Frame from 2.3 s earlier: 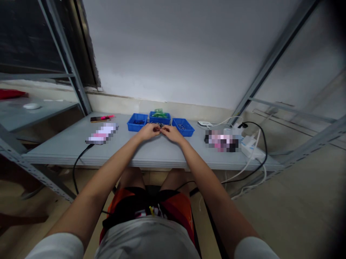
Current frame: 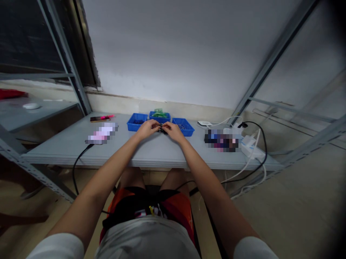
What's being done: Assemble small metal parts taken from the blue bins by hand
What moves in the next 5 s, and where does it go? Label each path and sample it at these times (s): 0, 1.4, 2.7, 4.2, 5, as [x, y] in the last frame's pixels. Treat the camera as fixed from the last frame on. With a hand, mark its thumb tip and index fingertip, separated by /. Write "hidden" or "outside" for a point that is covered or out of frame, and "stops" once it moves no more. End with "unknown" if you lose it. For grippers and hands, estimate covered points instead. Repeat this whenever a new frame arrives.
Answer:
left hand: [160, 127]/[160, 126] [143, 119]/[143, 115] [154, 134]/[157, 134] [160, 132]/[160, 132] [159, 132]/[159, 131]
right hand: [162, 127]/[161, 127] [163, 133]/[161, 133] [165, 134]/[162, 134] [162, 131]/[160, 132] [162, 131]/[160, 130]

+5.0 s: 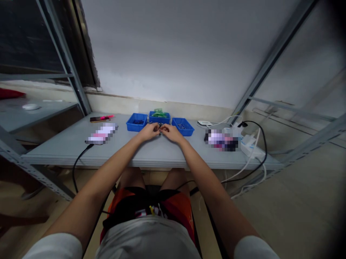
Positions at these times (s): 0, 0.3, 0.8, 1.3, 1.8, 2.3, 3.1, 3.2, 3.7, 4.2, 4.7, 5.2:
left hand: [159, 132]/[159, 131] [159, 132]/[159, 132] [160, 129]/[159, 131] [159, 126]/[159, 127] [157, 124]/[158, 125] [159, 125]/[159, 127] [160, 128]/[161, 129] [160, 129]/[160, 130] [159, 124]/[158, 127] [158, 129]/[159, 129] [156, 135]/[157, 135] [155, 135]/[158, 134]
right hand: [162, 131]/[160, 130] [162, 129]/[160, 131] [164, 128]/[162, 130] [164, 126]/[163, 127] [163, 128]/[162, 129] [164, 127]/[163, 127] [165, 124]/[163, 125] [164, 125]/[163, 125] [162, 128]/[161, 127] [171, 119]/[174, 113] [163, 134]/[161, 134] [163, 134]/[161, 134]

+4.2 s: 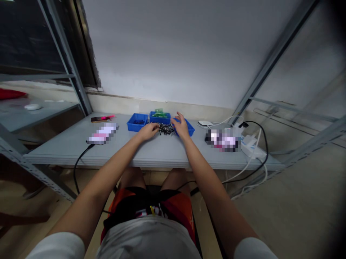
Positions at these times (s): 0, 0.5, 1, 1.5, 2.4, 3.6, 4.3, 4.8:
left hand: [159, 129]/[160, 129] [157, 135]/[158, 135] [155, 135]/[158, 134] [155, 134]/[158, 133] [154, 131]/[159, 131] [153, 134]/[158, 132] [158, 132]/[161, 132] [159, 131]/[160, 132]
right hand: [172, 119]/[174, 113] [164, 134]/[161, 134] [163, 134]/[161, 134] [164, 134]/[161, 134] [164, 135]/[161, 134] [164, 134]/[161, 134] [163, 132]/[160, 131] [164, 130]/[162, 132]

